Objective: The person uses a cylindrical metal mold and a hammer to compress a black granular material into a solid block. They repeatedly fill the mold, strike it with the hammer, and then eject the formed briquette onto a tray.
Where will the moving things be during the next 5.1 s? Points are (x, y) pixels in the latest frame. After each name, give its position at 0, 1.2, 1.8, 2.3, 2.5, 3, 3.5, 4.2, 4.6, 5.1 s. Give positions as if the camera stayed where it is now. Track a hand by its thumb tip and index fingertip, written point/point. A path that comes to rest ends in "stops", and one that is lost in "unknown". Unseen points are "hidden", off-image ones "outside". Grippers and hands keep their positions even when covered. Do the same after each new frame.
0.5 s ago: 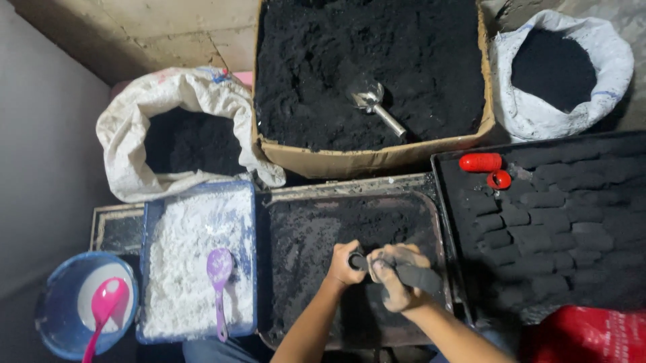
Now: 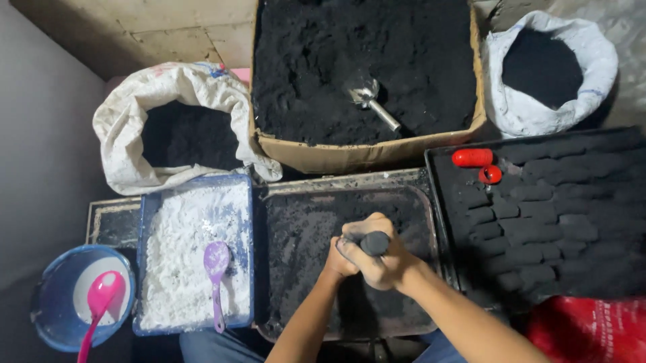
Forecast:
cylindrical metal mold tube: hidden (348, 247) (350, 250) (352, 252) (352, 252) (352, 251) (352, 251) (356, 259) (345, 251) (336, 255)
long dark tamping rod: (369, 242) (376, 247) (374, 259) (392, 245) (377, 262) (409, 267) (391, 263) (405, 315) (387, 324) (376, 326)
left hand: (362, 254)/(353, 250) (362, 255)/(350, 252) (363, 252)/(349, 252) (368, 252)/(352, 253) (366, 252)/(351, 253) (366, 252)/(354, 250) (367, 254)/(353, 250) (358, 250)/(370, 256) (353, 247)/(352, 249) (344, 253)/(344, 251)
right hand: (341, 240)/(364, 259) (354, 253)/(362, 259) (352, 248)/(362, 263) (365, 235)/(375, 259) (350, 253)/(358, 269) (384, 253)/(390, 277) (364, 256)/(371, 271) (434, 331)/(420, 325) (407, 352)/(400, 332) (392, 353)/(387, 331)

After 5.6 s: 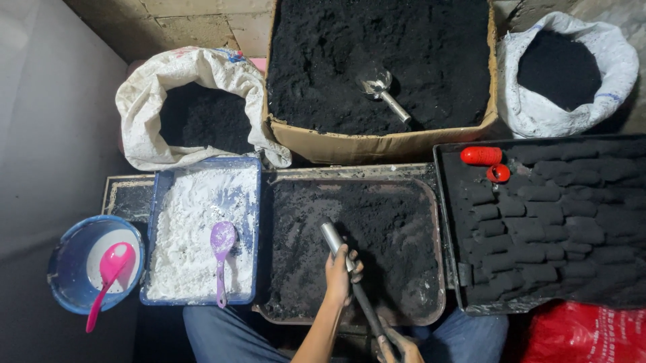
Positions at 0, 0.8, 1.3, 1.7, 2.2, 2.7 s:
cylindrical metal mold tube: (337, 246) (332, 249) (331, 251) (328, 251) (346, 268) (283, 251)
long dark tamping rod: (369, 315) (362, 312) (360, 313) (358, 313) (380, 303) (405, 292)
left hand: (344, 245)/(345, 245) (338, 249)/(339, 249) (339, 250)/(339, 247) (337, 252)/(338, 250) (350, 263)/(354, 263) (287, 246)/(281, 246)
right hand: (382, 337)/(380, 319) (372, 332)/(371, 317) (370, 332)/(367, 315) (367, 330)/(366, 315) unknown

